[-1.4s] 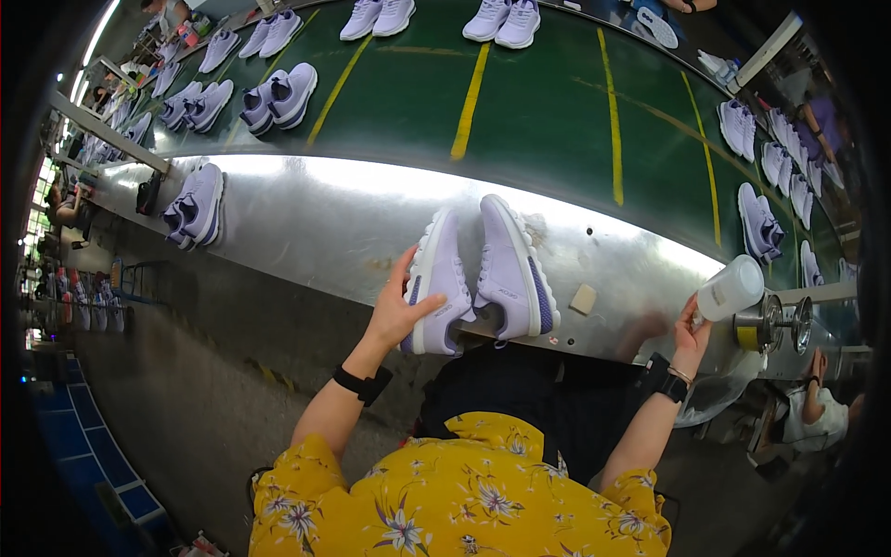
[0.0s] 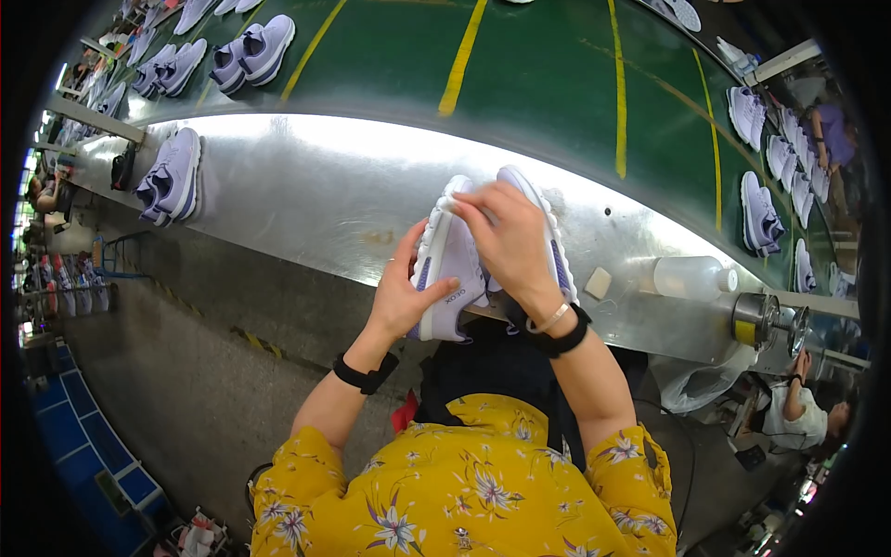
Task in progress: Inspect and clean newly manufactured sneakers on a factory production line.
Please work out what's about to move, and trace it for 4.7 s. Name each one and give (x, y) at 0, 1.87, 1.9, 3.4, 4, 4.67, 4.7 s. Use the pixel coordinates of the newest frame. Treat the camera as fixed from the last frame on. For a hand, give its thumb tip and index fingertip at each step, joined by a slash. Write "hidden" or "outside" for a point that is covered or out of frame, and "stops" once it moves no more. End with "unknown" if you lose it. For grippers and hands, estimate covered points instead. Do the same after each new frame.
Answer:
lavender sneaker: (445, 265) (450, 246) (451, 246) (449, 262) stops
lavender sneaker: (540, 237) (540, 237) (540, 237) (559, 258) stops
small white cloth: (448, 203) (428, 235) (431, 229) (583, 294) (574, 248) (572, 215) (571, 217)
left hand: (457, 284)/(425, 223) (460, 288)/(432, 229) (461, 287)/(432, 227) (557, 324)/(560, 296) (548, 340)/(559, 337) stops
right hand: (460, 203)/(460, 200) (438, 230)/(444, 232) (438, 229)/(444, 230) (601, 278)/(588, 275) (574, 263)/(580, 255) (578, 225)/(582, 226) (578, 220)/(582, 220)

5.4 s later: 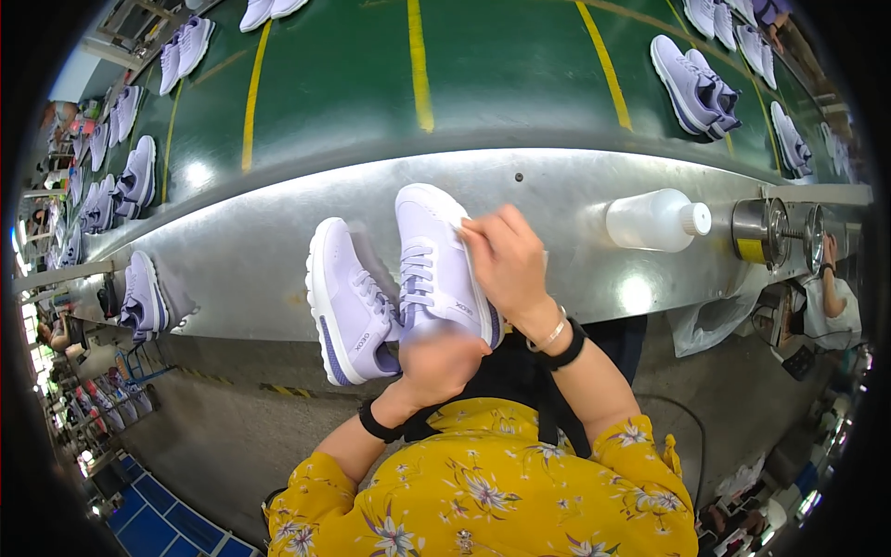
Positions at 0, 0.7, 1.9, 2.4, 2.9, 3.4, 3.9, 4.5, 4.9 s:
lavender sneaker: (348, 302) (348, 302) (356, 270) (336, 256) (230, 77) (229, 95) stops
lavender sneaker: (440, 265) (437, 267) (410, 290) (401, 279) (282, 88) (267, 99) stops
lavender sneaker: (131, 295) (131, 295) (131, 295) (131, 295) (131, 295) (131, 295) (141, 304) (146, 309) (271, 217)
lavender sneaker: (148, 292) (148, 292) (148, 292) (148, 292) (148, 292) (148, 292) (160, 288) (163, 280) (343, 221)
small white cloth: (461, 226) hidden (569, 207) stops
left hand: (471, 347)/(482, 350) (488, 346)/(492, 343) (352, 306)/(331, 272) (408, 355)/(395, 323) (295, 123)/(277, 109) (193, 215)/(161, 214) (178, 315)/(158, 311) (196, 315)/(180, 316) (321, 304)/(299, 284)
right hand: (467, 229)/(472, 229) (462, 197)/(463, 196) (455, 322)/(457, 272) (465, 292)/(458, 278) (471, 292)/(466, 286) (476, 291)/(471, 286) (482, 289)/(477, 286) stops

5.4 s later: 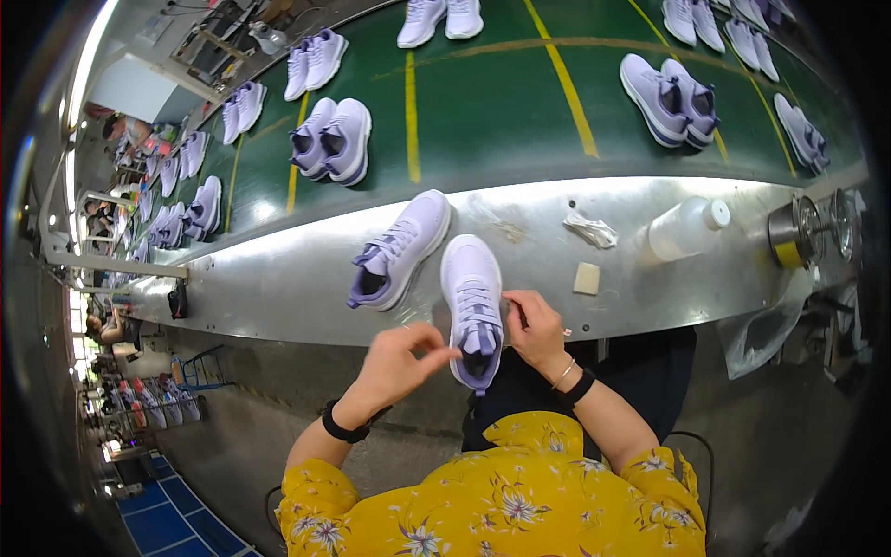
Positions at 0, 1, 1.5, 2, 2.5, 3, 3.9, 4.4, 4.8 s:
lavender sneaker: (473, 309) (494, 327) (494, 321) (493, 320) (489, 325) (498, 320) (499, 326) (509, 347) (494, 341)
small white cloth: (590, 230) (590, 230) (590, 230) (590, 230) (590, 230) (590, 230) (590, 230) (590, 230) (560, 211)
left hand: (457, 365)/(441, 348) (488, 355)/(474, 300) (491, 350)/(477, 297) (493, 346)/(479, 293) (477, 348)/(464, 290) (486, 339)/(475, 284) (486, 343)/(475, 290) (515, 385)/(496, 325) (527, 355)/(501, 298)
right hand: (514, 306)/(510, 296) (517, 315)/(516, 300) (514, 310)/(514, 298) (514, 298)/(514, 289) (665, 292)/(671, 286) (811, 271)/(813, 270) (775, 277)/(777, 271) (580, 239)/(580, 209) (565, 214)/(559, 202)

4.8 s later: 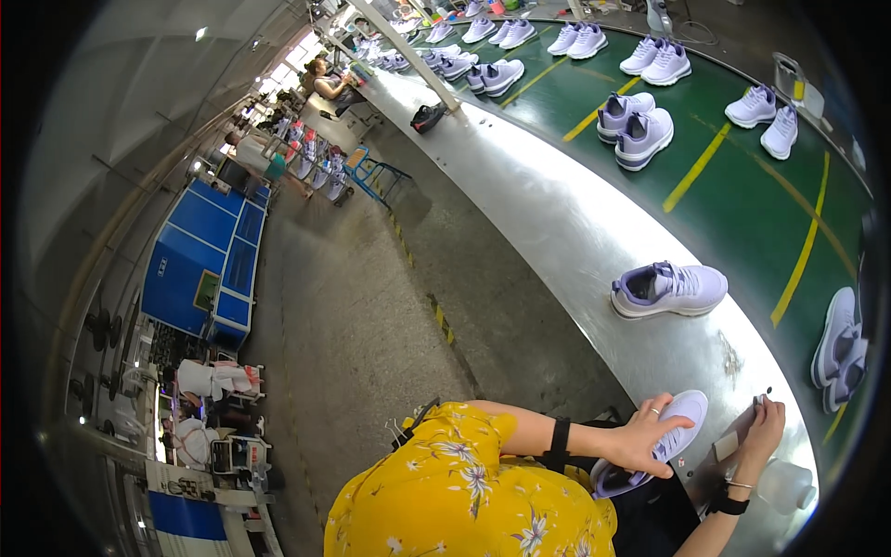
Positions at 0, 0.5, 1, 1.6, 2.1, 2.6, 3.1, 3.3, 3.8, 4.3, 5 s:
lavender sneaker: (654, 440) (643, 453) (625, 434) (630, 432) (638, 426) (641, 425) (641, 427) (637, 431) stops
small white cloth: (759, 404) (731, 442) (681, 428) (674, 397) (675, 401) (671, 414) (665, 430) (672, 379) (674, 375) (675, 396) (674, 403)
left hand: (657, 473)/(689, 420) (710, 403)/(702, 405) (678, 364)/(671, 388) (677, 363)/(669, 388) (675, 359)/(668, 389) (674, 359)/(668, 391) (675, 359)/(665, 394) (675, 355)/(666, 389) stops
right hand: (760, 411)/(765, 399) (730, 448)/(738, 434) (679, 437)/(690, 427) (673, 411)/(682, 402) (673, 409)/(683, 400) (670, 422)/(679, 412) (663, 437)/(675, 426) (674, 391)/(685, 379) (670, 391)/(682, 377) (669, 407)/(682, 396) (670, 415)/(681, 406)

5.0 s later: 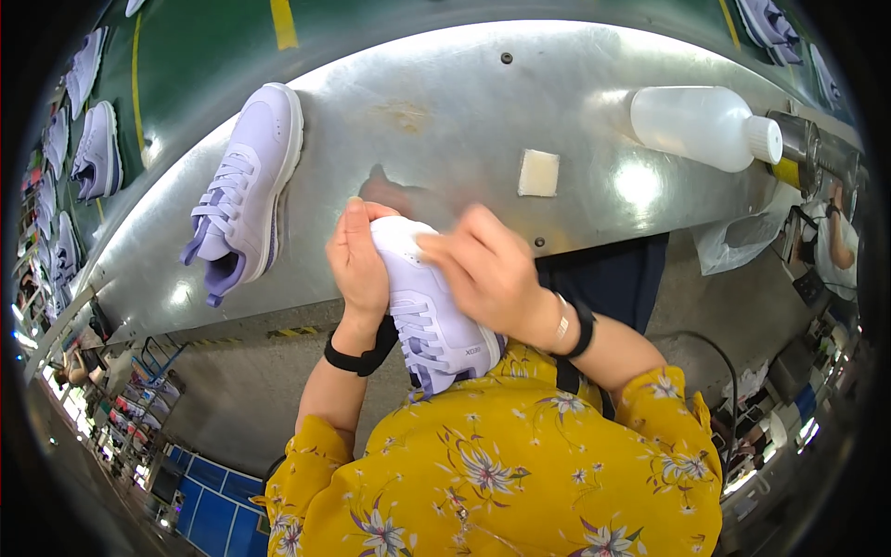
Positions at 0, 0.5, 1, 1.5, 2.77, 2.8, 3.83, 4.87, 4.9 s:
lavender sneaker: (432, 309) (433, 311) (433, 314) (433, 308) (434, 315) (431, 316) (403, 310) (430, 256) (430, 256)
small white cloth: (419, 245) (390, 228) (380, 234) (417, 244) (383, 231) (387, 230) hidden hidden hidden
left hand: (350, 201)/(394, 221) (348, 202)/(392, 223) (343, 203)/(386, 220) (349, 205)/(394, 223) (336, 207)/(380, 223) (332, 208)/(377, 223) (326, 221)/(361, 228) (354, 180)/(378, 185) (353, 180)/(376, 185)
right hand: (434, 256)/(428, 242) (413, 245)/(407, 231) (404, 240)/(392, 230) (433, 256)/(429, 245) (412, 237)/(408, 227) (411, 239)/(407, 229) (422, 273)/(422, 271) (419, 242)/(421, 239) (433, 254)/(435, 251)

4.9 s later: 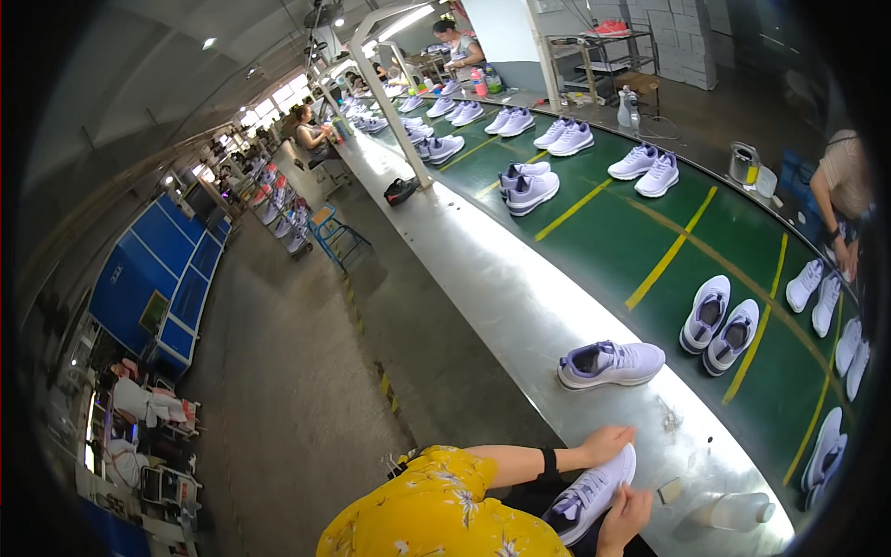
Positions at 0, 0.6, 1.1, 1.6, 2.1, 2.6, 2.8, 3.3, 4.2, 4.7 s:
lavender sneaker: (611, 363) (611, 363) (611, 363) (640, 356) (596, 224) (595, 243) stops
lavender sneaker: (590, 494) (635, 431) (640, 432) (648, 401) (620, 252) (629, 261) stops
lavender sneaker: (706, 313) (706, 313) (706, 313) (706, 313) (706, 313) (706, 313) (687, 290) (662, 358) (619, 404) (623, 415)
lavender sneaker: (732, 336) (732, 336) (732, 336) (732, 336) (732, 336) (732, 336) (724, 331) (703, 412) (678, 463) (680, 471)
small white cloth: hidden hidden (690, 499) (696, 509) (696, 507) (707, 507) (712, 505) (717, 500) (714, 518) (714, 518)
left hand: (634, 430)/(626, 443) (677, 412)/(673, 397) (601, 431)/(615, 378) (616, 392)/(640, 368) (601, 252)/(599, 234) (688, 356)/(713, 324) (697, 353)/(703, 327) (679, 428)/(677, 391) (614, 435)/(622, 397) (610, 447)/(634, 436)
right hand: (622, 490)/(623, 490) (635, 500)/(635, 498) (694, 496)/(695, 494) (701, 508)/(702, 507) (697, 509)/(700, 509) (702, 512)/(706, 511) (705, 510)/(712, 506) (701, 510)/(716, 501) (657, 478)/(690, 465) (675, 493)/(677, 472)

